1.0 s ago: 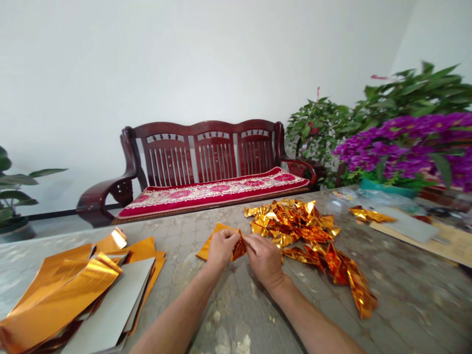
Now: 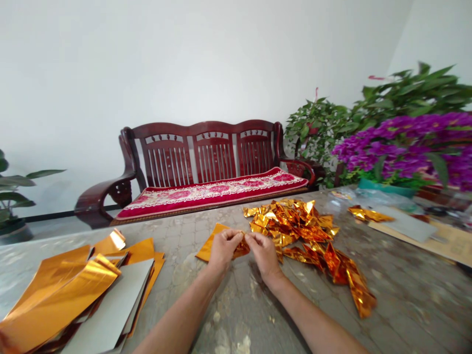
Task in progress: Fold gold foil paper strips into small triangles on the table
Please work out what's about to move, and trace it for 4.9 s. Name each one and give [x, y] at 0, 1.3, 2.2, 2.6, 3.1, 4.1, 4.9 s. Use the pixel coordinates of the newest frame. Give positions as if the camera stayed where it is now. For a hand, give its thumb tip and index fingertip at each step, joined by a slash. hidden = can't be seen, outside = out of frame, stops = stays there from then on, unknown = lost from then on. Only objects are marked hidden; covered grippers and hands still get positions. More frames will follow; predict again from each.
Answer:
folded gold foil piece: [242, 246] [241, 251] [243, 247] [248, 241] [247, 240] [244, 233] [249, 230]
left hand: [247, 233]/[244, 236] [242, 235]/[240, 238] [240, 226]/[241, 232] [236, 243]/[240, 232] [244, 251]/[243, 243] [245, 238]/[241, 236] [244, 238]/[242, 240]
right hand: [246, 235]/[244, 241] [243, 238]/[242, 244] [246, 234]/[244, 239] [251, 230]/[251, 234] [250, 231]/[252, 235] [247, 231]/[250, 226] [249, 232]/[253, 226]

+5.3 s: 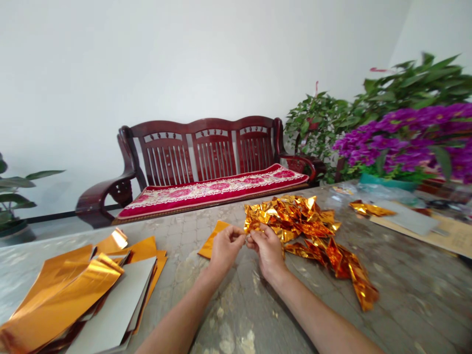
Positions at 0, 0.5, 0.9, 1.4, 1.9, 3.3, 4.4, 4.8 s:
folded gold foil piece: [251, 225] [248, 225] [251, 225] [255, 227] [252, 228] [250, 232] [244, 233] [247, 246]
left hand: [245, 236]/[244, 237] [243, 234]/[240, 234] [243, 238]/[242, 237] [249, 240]/[247, 240] [244, 236]/[240, 233] [247, 237]/[237, 234] [237, 239]/[236, 234] [234, 241]/[234, 231]
right hand: [250, 230]/[255, 226] [245, 238]/[248, 231] [245, 234]/[249, 233] [249, 232]/[255, 234] [247, 232]/[252, 231] [248, 238]/[250, 224] [262, 236]/[253, 226] [277, 230]/[278, 222]

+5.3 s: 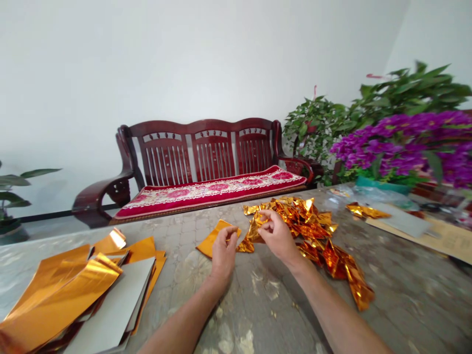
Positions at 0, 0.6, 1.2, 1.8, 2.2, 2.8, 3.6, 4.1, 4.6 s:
folded gold foil piece: [256, 225] [244, 236] [246, 237] [247, 242] [250, 250] [248, 257] [245, 246] [241, 237] [237, 233]
left hand: [234, 233]/[237, 230] [241, 227]/[244, 235] [245, 231]/[243, 237] [244, 239]/[245, 240] [243, 239]/[245, 243] [244, 244]/[245, 248] [242, 236]/[240, 240] [240, 236]/[238, 234] [232, 229]/[232, 229]
right hand: [261, 229]/[258, 214] [253, 236]/[248, 215] [252, 236]/[247, 217] [248, 235]/[245, 237] [251, 232]/[248, 236] [254, 242]/[251, 247] [259, 236]/[247, 231] [246, 239]/[241, 235] [244, 235]/[242, 234]

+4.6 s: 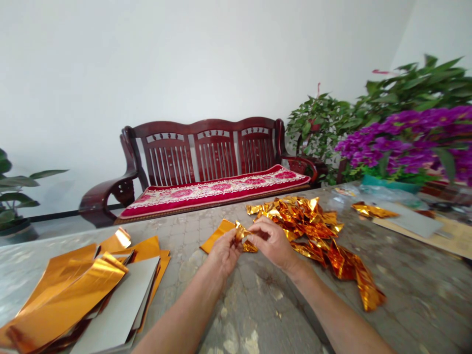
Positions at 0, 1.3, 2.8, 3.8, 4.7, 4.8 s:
folded gold foil piece: [241, 233] [237, 222] [240, 228] [258, 239] stops
folded gold foil piece: hidden hidden [286, 235] [282, 233] [274, 231] [268, 228]
left hand: [236, 229]/[236, 229] [251, 230]/[240, 228] [255, 236]/[247, 232] [241, 237]/[236, 231] [248, 239]/[246, 237] [249, 238]/[246, 236]
right hand: [248, 235]/[246, 234] [251, 231]/[252, 232] [257, 239]/[252, 227] [291, 225]/[285, 223] [281, 230]/[276, 224] [275, 228]/[270, 222]

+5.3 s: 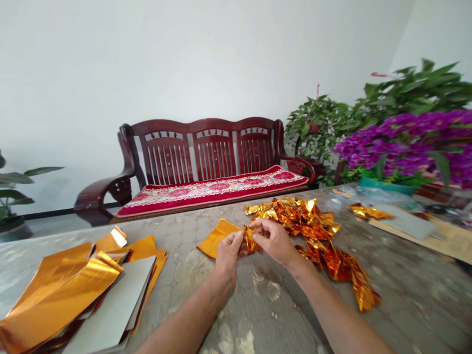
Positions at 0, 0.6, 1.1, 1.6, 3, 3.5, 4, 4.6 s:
folded gold foil piece: [249, 239] [249, 239] [248, 241] [253, 251] [249, 257] [247, 235] [246, 234] [244, 231]
left hand: [246, 231]/[247, 239] [249, 233]/[247, 238] [248, 236]/[246, 240] [247, 241]/[249, 245] [247, 246]/[248, 250] unknown
right hand: [255, 235]/[249, 228] [256, 234]/[249, 229] [255, 237]/[247, 232] [252, 232]/[249, 236] [260, 241]/[252, 245] [262, 238]/[247, 236] stops

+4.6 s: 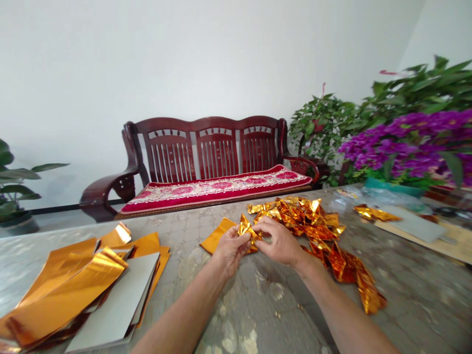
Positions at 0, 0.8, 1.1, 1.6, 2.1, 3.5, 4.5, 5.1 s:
folded gold foil piece: [247, 230] [242, 228] [241, 230] [246, 228] [261, 228] hidden hidden hidden
folded gold foil piece: hidden hidden hidden hidden [293, 219] [254, 238] [246, 226] [245, 225]
left hand: [254, 233]/[245, 228] [254, 234]/[244, 227] [253, 237]/[242, 227] [254, 237]/[240, 226] [231, 236]/[227, 223] unknown
right hand: [259, 240]/[249, 233] [257, 237]/[244, 227] [260, 238]/[247, 221] [262, 232]/[254, 221] [296, 224]/[288, 218] [260, 234]/[251, 232] [255, 233]/[251, 230] [250, 233]/[249, 226]

